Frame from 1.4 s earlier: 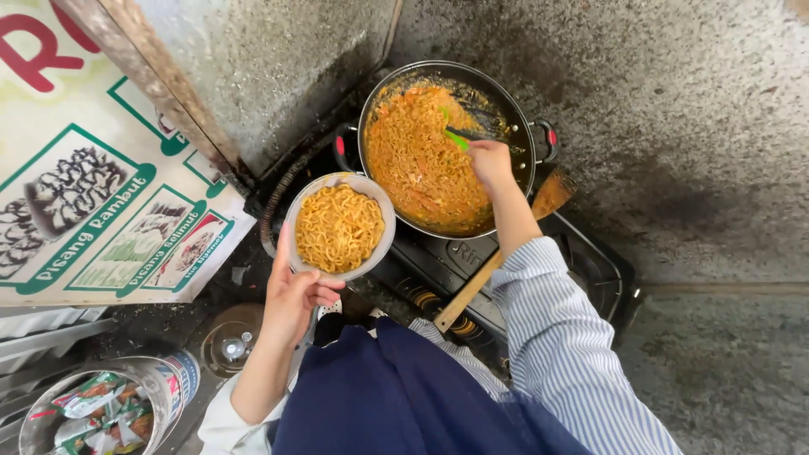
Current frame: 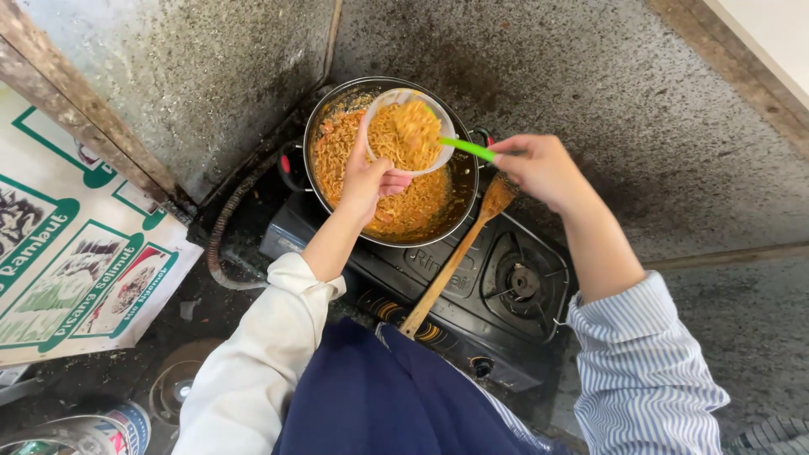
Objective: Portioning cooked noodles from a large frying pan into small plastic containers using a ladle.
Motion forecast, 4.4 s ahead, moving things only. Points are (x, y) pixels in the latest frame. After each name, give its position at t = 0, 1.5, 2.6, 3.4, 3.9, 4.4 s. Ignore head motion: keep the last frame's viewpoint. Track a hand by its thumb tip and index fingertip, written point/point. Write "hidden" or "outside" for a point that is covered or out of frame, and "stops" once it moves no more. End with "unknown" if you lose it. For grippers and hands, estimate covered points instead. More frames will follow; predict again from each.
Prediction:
green plastic ladle: (458, 144) (499, 120) (449, 202) (516, 119) (473, 150) (455, 163)
clear round plastic container: (407, 133) (375, 142) (339, 154) (387, 157) (412, 151) (409, 150)
left hand: (391, 162)/(364, 118) (361, 180)/(328, 126) (320, 191)/(282, 144) (370, 187)/(348, 135) (390, 178)/(366, 132) (383, 181)/(359, 131)
right hand: (497, 161)/(492, 152) (552, 140)/(541, 141) (478, 222)/(475, 211) (571, 148)/(559, 142) (515, 184)/(506, 172) (517, 212)/(493, 196)

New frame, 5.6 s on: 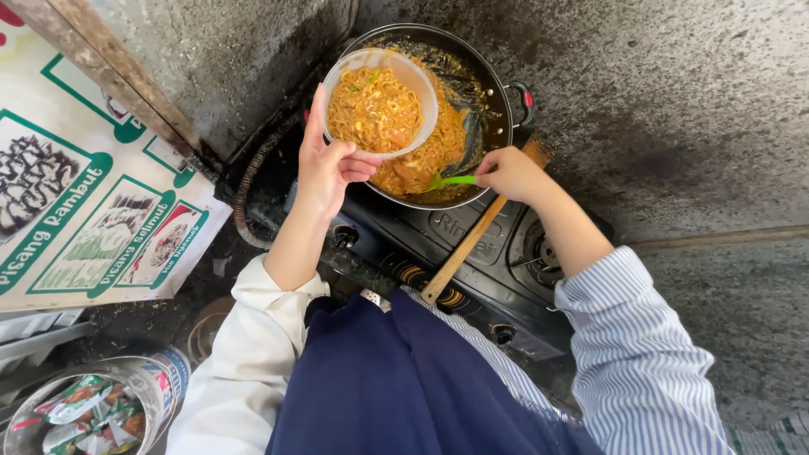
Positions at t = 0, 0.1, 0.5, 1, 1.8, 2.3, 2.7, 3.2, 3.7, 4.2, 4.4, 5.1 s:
green plastic ladle: (453, 181) (466, 178) (487, 157) (550, 76) (486, 102) (485, 93) (500, 85) (531, 87) (462, 157) (467, 178) stops
clear round plastic container: (378, 104) (379, 104) (388, 105) (404, 114) (421, 114) (421, 113) (423, 112) (400, 112) (396, 126) (521, 268) (555, 369) outside
left hand: (351, 147)/(320, 91) (350, 146)/(320, 89) (359, 148)/(331, 91) (379, 145)/(353, 93) (396, 145)/(371, 93) (394, 145)/(369, 94) (395, 144)/(371, 93) (372, 142)/(347, 92) (352, 157)/(335, 100) (469, 268)/(489, 212) (515, 359)/(536, 310) outside
right hand: (474, 180)/(476, 186) (492, 178)/(494, 183) (523, 165)/(524, 169) (610, 102)/(611, 92) (544, 115)/(538, 106) (544, 111)/(538, 100) (563, 108)/(559, 96) (574, 108)/(580, 100) (474, 209)/(470, 191) (571, 331)/(556, 301) (576, 431)/(579, 409) outside

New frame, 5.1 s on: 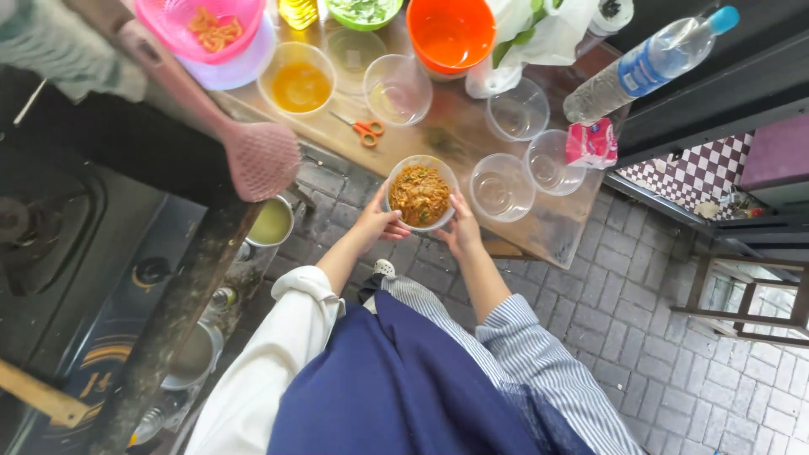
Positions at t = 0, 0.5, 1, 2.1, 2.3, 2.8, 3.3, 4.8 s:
clear round plastic container: (421, 193) (435, 171) (456, 136) hidden hidden hidden hidden hidden
clear round plastic container: (502, 187) (502, 187) (510, 205) outside outside outside outside outside
left hand: (400, 214)/(385, 181) (411, 189)/(398, 168) (440, 158)/(420, 139) outside outside outside outside outside
right hand: (450, 194)/(454, 186) (495, 214)/(484, 219) (508, 239)/(500, 248) outside outside outside outside outside

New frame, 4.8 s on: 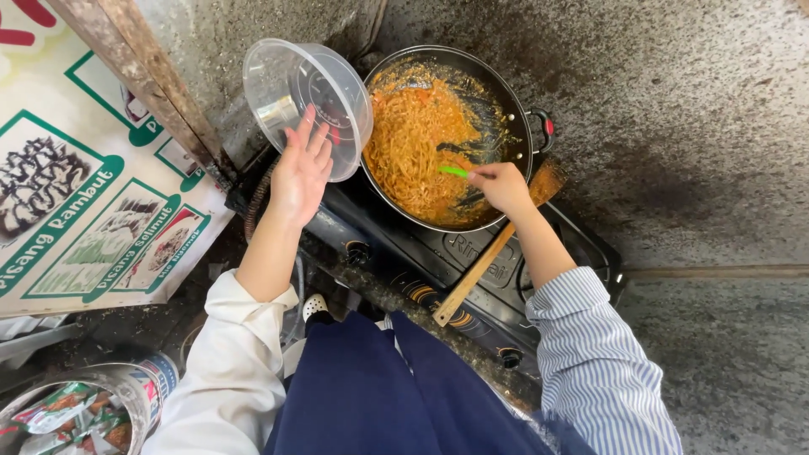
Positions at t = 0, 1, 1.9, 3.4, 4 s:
green plastic ladle: (451, 171) (486, 151) (468, 175) (469, 191) (484, 164)
clear round plastic container: (308, 110) (311, 113) (337, 118) (318, 144) (328, 145)
left hand: (283, 126)/(306, 106) (271, 131)/(289, 123) (286, 125)/(309, 123) (252, 155)/(283, 156) (266, 156)/(291, 159)
right hand: (466, 179)/(469, 177) (517, 154)/(519, 159) (490, 184)/(485, 182) (489, 193)/(486, 193) (515, 175)/(513, 173)

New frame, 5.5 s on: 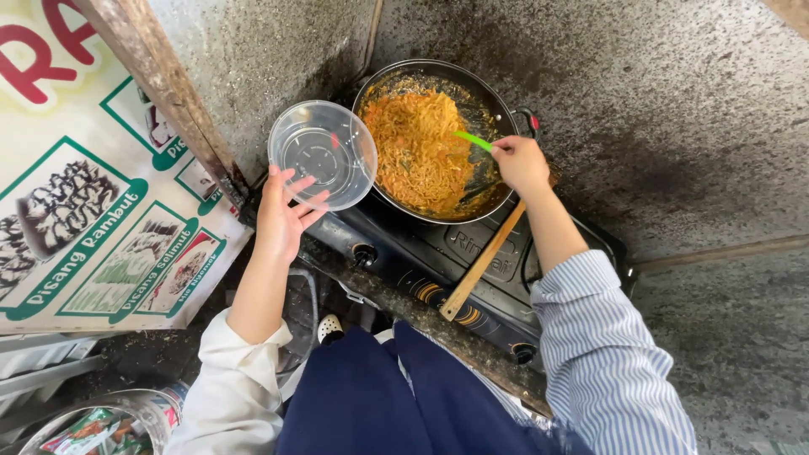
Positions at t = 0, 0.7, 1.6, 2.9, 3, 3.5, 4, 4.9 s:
green plastic ladle: (470, 138) (536, 96) (578, 49) (536, 76) (546, 70) (463, 119) (437, 147) (504, 105)
clear round plastic container: (322, 155) (349, 104) (384, 87) (458, 102) (448, 97) (325, 87) (326, 97) (352, 87)
left hand: (270, 163)/(293, 171) (337, 118)/(316, 114) (392, 96)/(364, 95) (425, 96)/(423, 120) (412, 94)/(413, 111) (290, 107)/(302, 113) (287, 117)/(305, 122) (330, 110)/(325, 113)
right hand: (491, 151)/(490, 148) (583, 116)/(579, 111) (642, 61)/(634, 69) (604, 101)/(597, 102) (610, 101)/(607, 92) (484, 149)/(486, 142) (453, 155)/(454, 152) (546, 120)/(543, 116)

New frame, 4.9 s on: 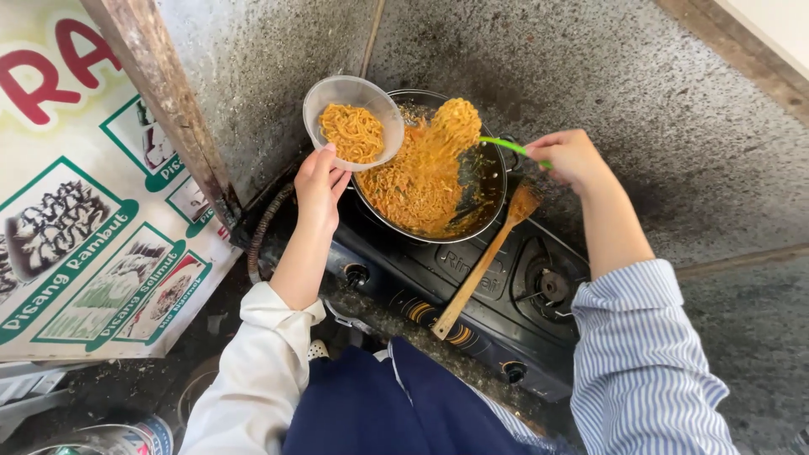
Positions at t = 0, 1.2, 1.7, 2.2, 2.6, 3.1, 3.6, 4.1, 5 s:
green plastic ladle: (493, 140) (597, 73) (517, 133) (509, 134) (501, 141) (490, 143) (486, 163) (438, 169) (522, 123)
clear round plastic container: (353, 123) (406, 134) (470, 135) (468, 142) (464, 146) (458, 152) (386, 124) (346, 145) (435, 145)
left hand: (333, 144)/(326, 146) (392, 149)/(384, 145) (447, 146)/(441, 150) (443, 147)/(434, 158) (440, 152)/(429, 160) (429, 152)/(418, 166) (354, 138)/(351, 146) (312, 163)/(310, 167) (409, 152)/(403, 159)
right hand: (532, 154)/(529, 150) (662, 89)/(654, 93) (555, 138)/(552, 145) (556, 146)/(559, 155) (539, 164)/(538, 163) (543, 163)/(543, 177) (507, 193)/(503, 186) (458, 180)/(455, 174) (568, 151)/(562, 141)

